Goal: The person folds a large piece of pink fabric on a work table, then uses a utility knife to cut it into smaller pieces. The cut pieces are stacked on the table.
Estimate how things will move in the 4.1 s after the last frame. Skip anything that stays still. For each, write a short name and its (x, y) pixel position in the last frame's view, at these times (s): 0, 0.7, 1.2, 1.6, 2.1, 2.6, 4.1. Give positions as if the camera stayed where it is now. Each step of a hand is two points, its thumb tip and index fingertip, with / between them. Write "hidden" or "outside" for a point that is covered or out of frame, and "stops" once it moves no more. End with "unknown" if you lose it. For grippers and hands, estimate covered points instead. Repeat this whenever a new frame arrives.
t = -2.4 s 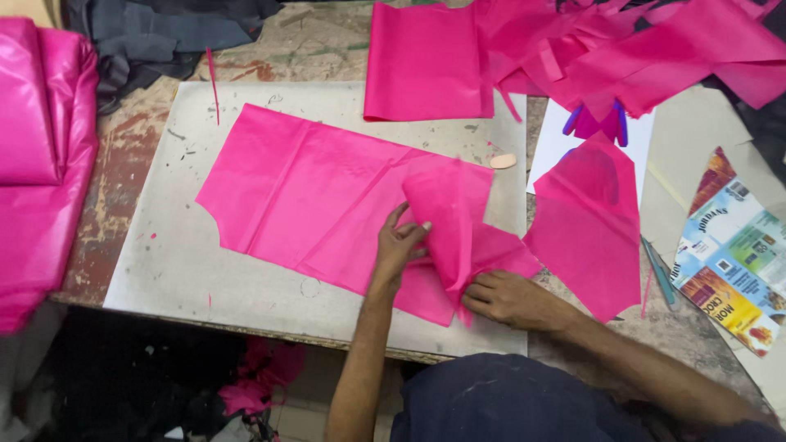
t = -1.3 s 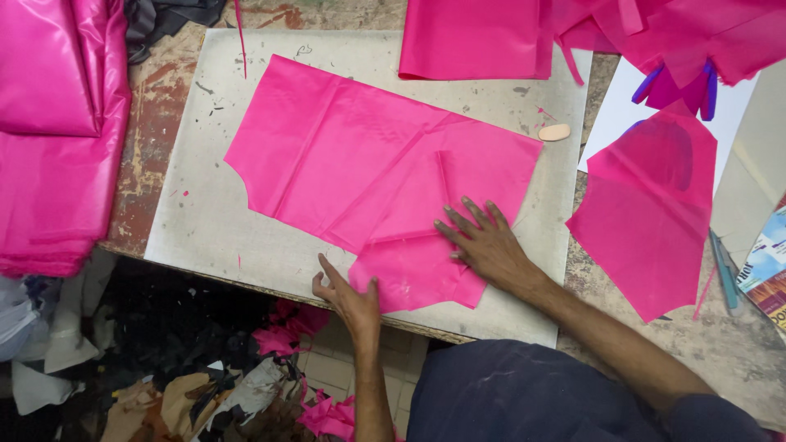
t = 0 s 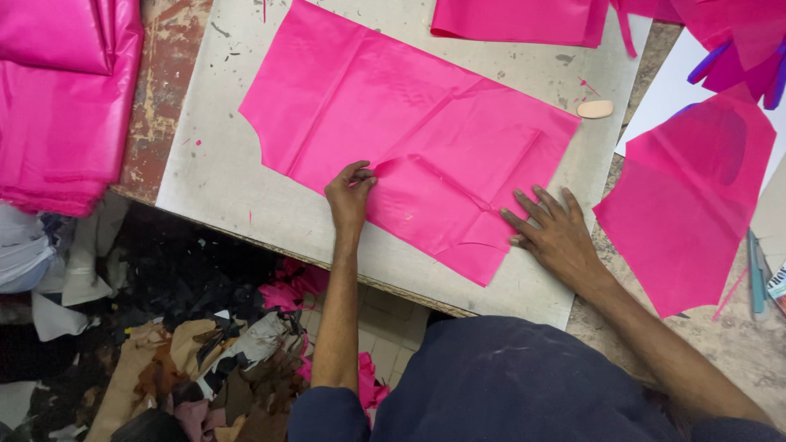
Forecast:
small pink fabric pattern piece: (464, 196) (482, 189) (488, 183) stops
left hand: (374, 178)/(368, 162) (500, 195)/(480, 159) (478, 177)/(434, 130) (476, 173)/(431, 125) stops
right hand: (510, 246)/(503, 212) (516, 236)/(508, 202) (515, 219)/(506, 194) (510, 215)/(501, 188) (503, 225)/(501, 181) (501, 226)/(500, 181) (505, 231)/(500, 190)

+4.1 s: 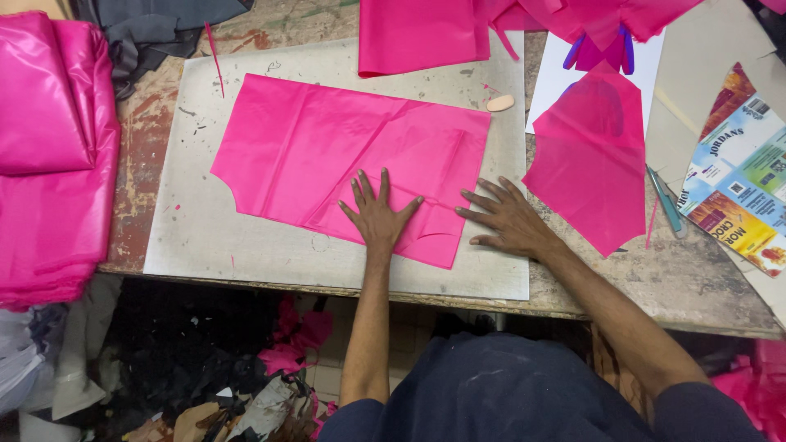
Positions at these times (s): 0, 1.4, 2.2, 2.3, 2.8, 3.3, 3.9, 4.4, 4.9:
left hand: (425, 196)/(381, 163) (303, 212)/(293, 186) (317, 236)/(315, 216) (315, 236)/(312, 216) (468, 223)/(451, 183) (465, 245)/(443, 195) (464, 252)/(443, 202) (465, 254)/(443, 203) (488, 238)/(498, 210)
right hand: (468, 245)/(454, 209) (485, 246)/(470, 211) (513, 256)/(500, 220) (516, 258)/(503, 221) (517, 273)/(504, 235) (514, 280)/(502, 241) (514, 292)/(500, 251) (515, 292)/(501, 253) (516, 285)/(504, 248)

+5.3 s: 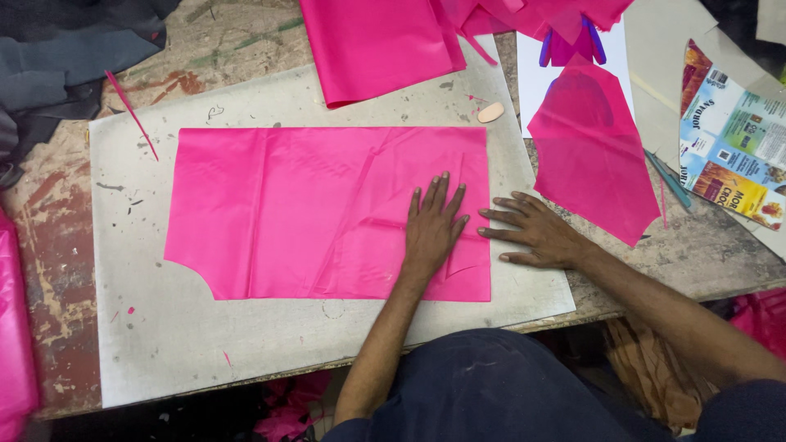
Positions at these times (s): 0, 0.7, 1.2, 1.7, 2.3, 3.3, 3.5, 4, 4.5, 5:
teal utility knife: (668, 179) (668, 179) (668, 179) (641, 163) (624, 139) (482, 165) (482, 170) (545, 162) (525, 193) (507, 197)
left hand: (467, 219)/(460, 185) (468, 229)/(452, 178) (455, 225)/(442, 177) (446, 224)/(431, 175) (454, 230)/(439, 181) (492, 271)/(473, 218) (492, 277)/(473, 224) (487, 255)/(468, 205) (477, 225)/(454, 178) (403, 246)/(365, 232)
right hand: (499, 260)/(480, 232) (490, 255)/(471, 229) (516, 278)/(503, 248) (625, 173)/(625, 156) (610, 156)/(613, 126) (493, 202)/(478, 188) (497, 209)/(484, 195) (549, 182)/(535, 172) (530, 200)/(529, 184) (514, 194)/(511, 181)

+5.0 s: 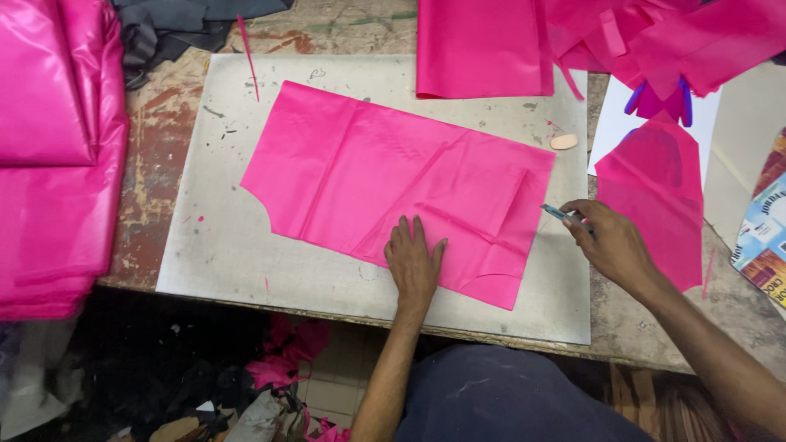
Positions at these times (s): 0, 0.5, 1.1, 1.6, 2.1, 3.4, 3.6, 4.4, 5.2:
large folded pink fabric panel: (395, 190) (395, 190) (395, 190) (395, 190) (395, 190) (391, 176) (389, 177) (382, 169) (376, 175)
teal utility knife: (567, 219) (483, 203) (418, 200) (409, 204) (396, 209) (509, 127) (484, 135) (504, 230) (516, 224)
left hand: (444, 241)/(413, 217) (455, 243)/(413, 214) (458, 246)/(410, 218) (449, 251)/(401, 222) (431, 257)/(385, 228) (428, 235)/(382, 208) (432, 237)/(386, 210) (443, 247)/(398, 218) (422, 265)/(390, 219)
right hand: (567, 224)/(568, 212) (485, 208)/(480, 197) (421, 206)/(405, 201) (405, 214)/(397, 209) (388, 221)/(382, 215) (500, 141)/(504, 119) (473, 151)/(477, 131) (494, 233)/(498, 209) (501, 254)/(505, 203)

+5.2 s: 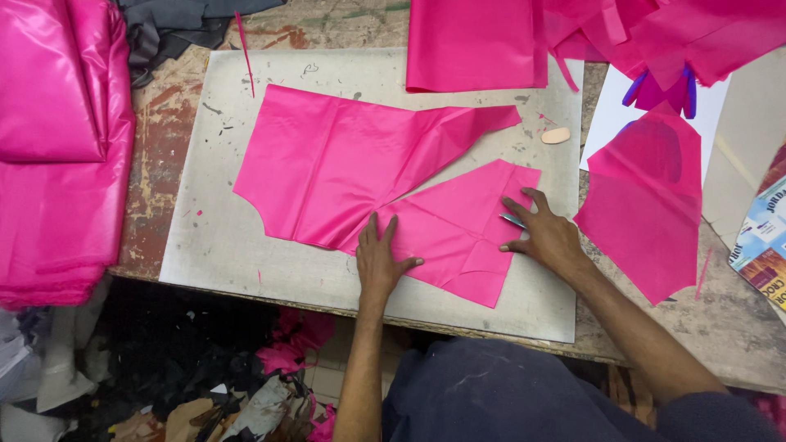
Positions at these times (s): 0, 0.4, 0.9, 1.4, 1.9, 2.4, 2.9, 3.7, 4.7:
teal utility knife: (517, 223) (514, 238) (502, 242) (513, 237) (508, 230) (503, 220) (445, 266) (463, 256) (483, 260)
left hand: (423, 263)/(391, 217) (417, 266)/(391, 218) (420, 267)/(393, 219) (420, 268)/(392, 218) (419, 257)/(430, 238) (456, 277)/(418, 235) (453, 287)/(419, 242) (461, 292)/(426, 244) (457, 274)/(422, 230)
right hand: (502, 254)/(508, 202) (505, 250)/(512, 224) (494, 253)/(500, 220) (504, 256)/(505, 224) (499, 246)/(499, 212) (496, 233)/(492, 200) (454, 269)/(436, 265) (473, 260)/(458, 258) (504, 271)/(496, 268)

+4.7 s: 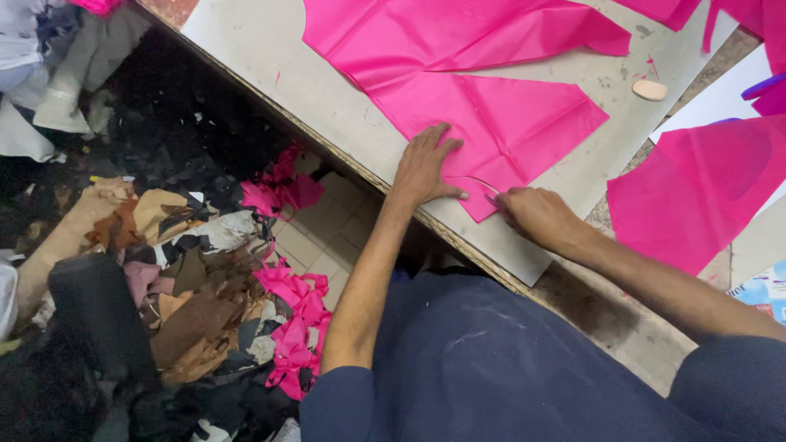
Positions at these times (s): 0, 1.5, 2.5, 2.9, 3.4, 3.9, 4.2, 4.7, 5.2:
small pink fabric pattern piece: (497, 133) (497, 133) (497, 133) (497, 133) (497, 133) (497, 133) (497, 133) (497, 133) (544, 163)
teal utility knife: (499, 196) (434, 143) (507, 240) (443, 220) (446, 172) (452, 183) (445, 192) (431, 240) (595, 248)
left hand: (465, 199)/(457, 140) (430, 117)/(437, 119) (408, 115)/(420, 118) (481, 140)/(485, 139) (495, 173)/(498, 168) (501, 187)/(501, 182) (502, 191)/(502, 191) (512, 173)/(507, 169) (503, 161)/(509, 166)
right hand: (512, 216)/(506, 211) (429, 149)/(426, 133) (504, 251)/(506, 224) (433, 226)/(452, 207) (440, 170)/(463, 165) (444, 182)/(465, 176) (435, 194)/(454, 187) (426, 247)/(443, 235) (579, 235)/(582, 256)

